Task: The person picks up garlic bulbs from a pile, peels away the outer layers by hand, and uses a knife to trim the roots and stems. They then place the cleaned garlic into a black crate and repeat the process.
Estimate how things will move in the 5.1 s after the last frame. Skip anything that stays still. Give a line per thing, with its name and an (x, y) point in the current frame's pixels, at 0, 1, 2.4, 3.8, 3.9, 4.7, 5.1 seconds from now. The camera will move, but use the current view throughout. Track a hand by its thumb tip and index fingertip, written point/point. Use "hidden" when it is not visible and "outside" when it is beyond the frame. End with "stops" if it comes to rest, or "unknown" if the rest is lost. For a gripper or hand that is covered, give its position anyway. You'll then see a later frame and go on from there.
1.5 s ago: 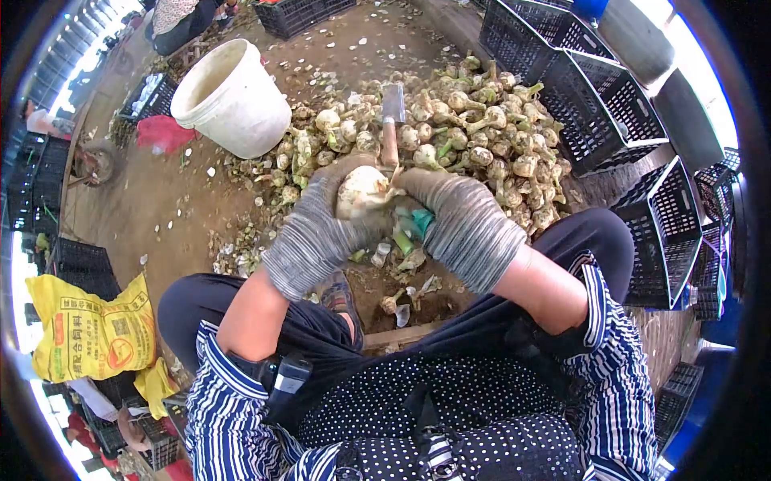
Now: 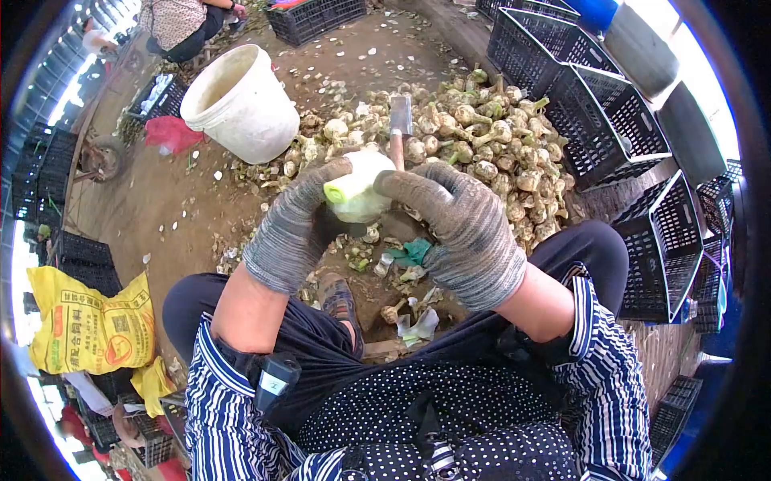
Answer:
garlic bulb with green stem: (360, 189) (362, 177) (369, 233) (448, 172) (481, 159) hidden hidden
small dirty garlic bulb: (390, 313) (390, 313) (390, 313) (390, 313) (390, 313) (390, 313) (388, 273)
left hand: (339, 162)/(369, 157) (331, 167)/(371, 158) (376, 205)/(410, 186) (413, 172)/(417, 142) (354, 134)/(368, 116) (339, 134)/(369, 134) (273, 161)/(305, 154)
right hand: (403, 226)/(394, 198) (406, 188)/(401, 166) (413, 258)/(405, 233) (439, 184)/(429, 170) (464, 163)/(462, 158) (490, 250)/(489, 243) (392, 311)/(387, 307)

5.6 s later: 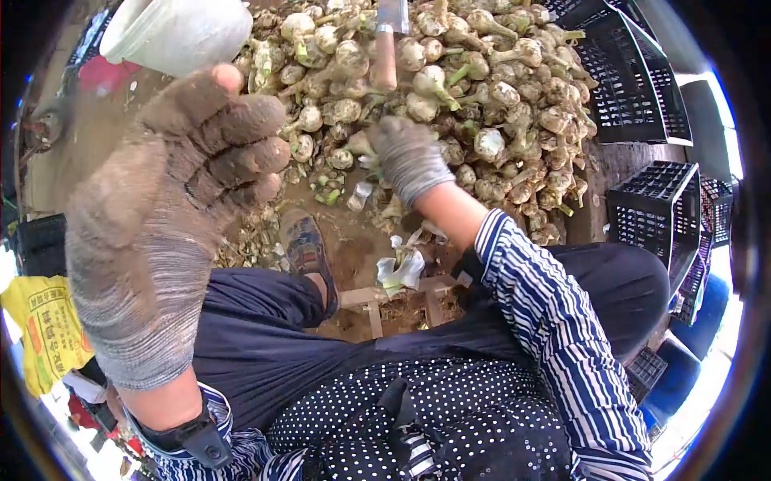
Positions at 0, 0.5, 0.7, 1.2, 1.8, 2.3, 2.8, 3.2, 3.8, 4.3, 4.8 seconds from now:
garlic bulb with green stem: (420, 106) (382, 114) (300, 77) (366, 198) (407, 190) (371, 277) (367, 236) (203, 246) (412, 379) outside outside
left hand: (121, 148)/(225, 83) (240, 92)/(269, 74) (220, 51)/(269, 77) (403, 190)/(395, 170) (433, 185)/(424, 120) (391, 358)/(378, 166) (398, 306)/(387, 138) (137, 203)/(281, 66) (255, 158)/(369, 107) (233, 203)/(411, 141) (286, 134)/(357, 122)
right hand: (385, 151)/(382, 137) (415, 128)/(419, 121) (372, 103)/(384, 82) (397, 275)/(412, 228) (415, 238)/(391, 216) (443, 212)/(410, 211) (439, 132)/(439, 131) (422, 250)/(395, 192) (435, 299)/(437, 258) (530, 357)/(480, 333) (423, 416)/(410, 387)

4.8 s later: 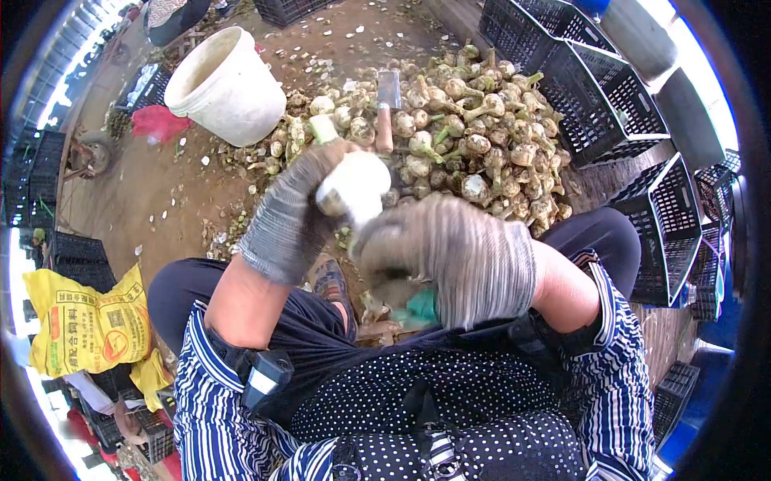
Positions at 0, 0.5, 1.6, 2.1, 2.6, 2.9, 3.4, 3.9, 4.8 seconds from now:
garlic bulb with green stem: (354, 184) (392, 189) (331, 139) (518, 177) (622, 118) hidden hidden hidden hidden
garlic bulb with green stem: (473, 186) (473, 186) (473, 186) (473, 186) (473, 186) (469, 180) (438, 172) (417, 180) (364, 169)
left hand: (328, 145)/(355, 150) (340, 135)/(357, 142) (287, 94)/(305, 105) (438, 154)/(431, 146) (424, 106)/(431, 112) (398, 112)/(406, 116) (382, 136)/(383, 139) (410, 132)/(426, 150) (329, 115)/(376, 134)
right hand: (397, 305)/(385, 277) (411, 205)/(415, 160) (422, 296)/(386, 269) (464, 175)/(451, 167) (519, 149)/(517, 130) (475, 195)/(463, 177) (450, 190)/(438, 142) (434, 236)/(453, 218) (400, 196)/(389, 197)

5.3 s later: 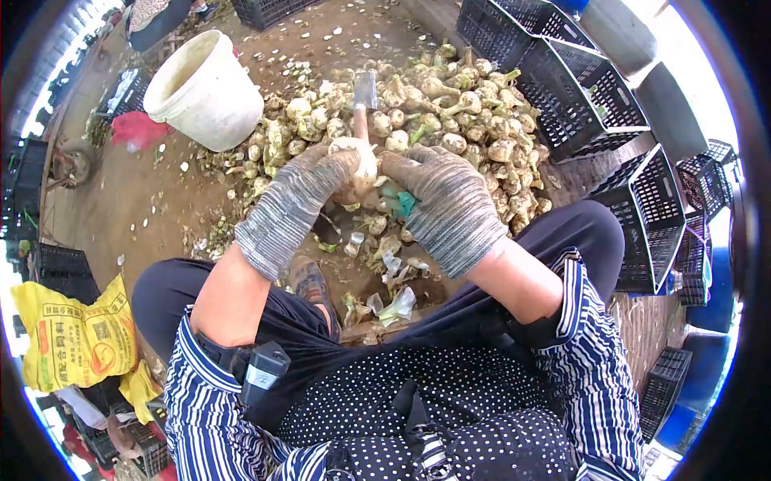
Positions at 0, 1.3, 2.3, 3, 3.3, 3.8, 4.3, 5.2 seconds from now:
garlic bulb with green stem: (353, 170) (342, 146) (376, 139) (384, 181) (360, 169) (341, 144) (423, 166) (622, 63)
left hand: (347, 148)/(357, 160) (311, 131)/(346, 127) (342, 112)/(378, 121) (353, 140)/(373, 132) (328, 128)/(343, 127) (310, 111)/(314, 114) (315, 109)/(319, 92) (320, 96)/(329, 90)
right hand: (386, 191)/(394, 176) (413, 235)/(403, 207) (408, 215)/(404, 186) (435, 163)/(423, 147) (416, 216)/(404, 197) (403, 229)/(393, 171) (418, 172)/(410, 149) (600, 72)/(584, 64)

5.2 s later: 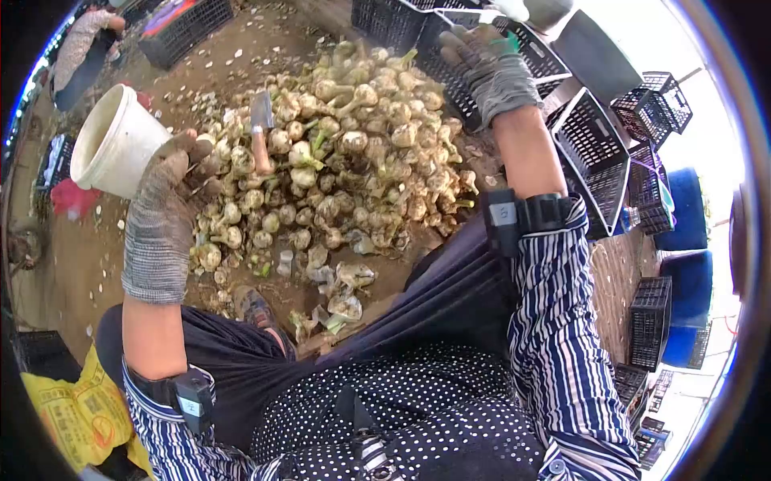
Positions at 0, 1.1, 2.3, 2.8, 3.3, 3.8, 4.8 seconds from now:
garlic bulb with green stem: hidden hidden (325, 171) (263, 204) (255, 184) (258, 205) (209, 164)
left hand: (172, 152)/(191, 136) (157, 157)/(191, 146) (278, 153)/(279, 153) (259, 179)/(275, 183) (253, 191)/(270, 153) (269, 235)/(259, 178) (162, 163)/(214, 134)
right hand: (485, 26)/(468, 23) (392, 203)/(400, 204) (341, 217)/(340, 216) (259, 236)/(276, 232) (274, 206)/(265, 218) (296, 205)/(290, 195) (328, 250)/(314, 215)

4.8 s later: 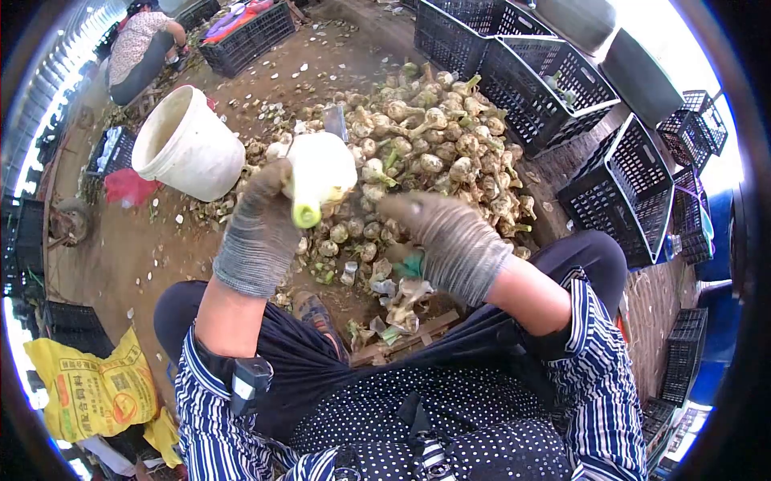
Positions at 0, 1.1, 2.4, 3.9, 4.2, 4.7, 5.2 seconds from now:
garlic bulb with green stem: (319, 170) (364, 199) (381, 177) (391, 184) (386, 178) (385, 194) (344, 167)
left hand: (279, 163)/(319, 143) (318, 167)/(376, 168) (345, 139)/(369, 146) (393, 185)/(375, 160) (391, 180)/(370, 154) (372, 182)/(367, 172) (312, 141)/(348, 156)
right hand: (411, 260)/(400, 227) (414, 196)/(405, 188) (394, 207)/(391, 219) (401, 217)/(402, 214) (401, 205)/(396, 218) (409, 203)/(399, 219) (406, 238)/(422, 229)

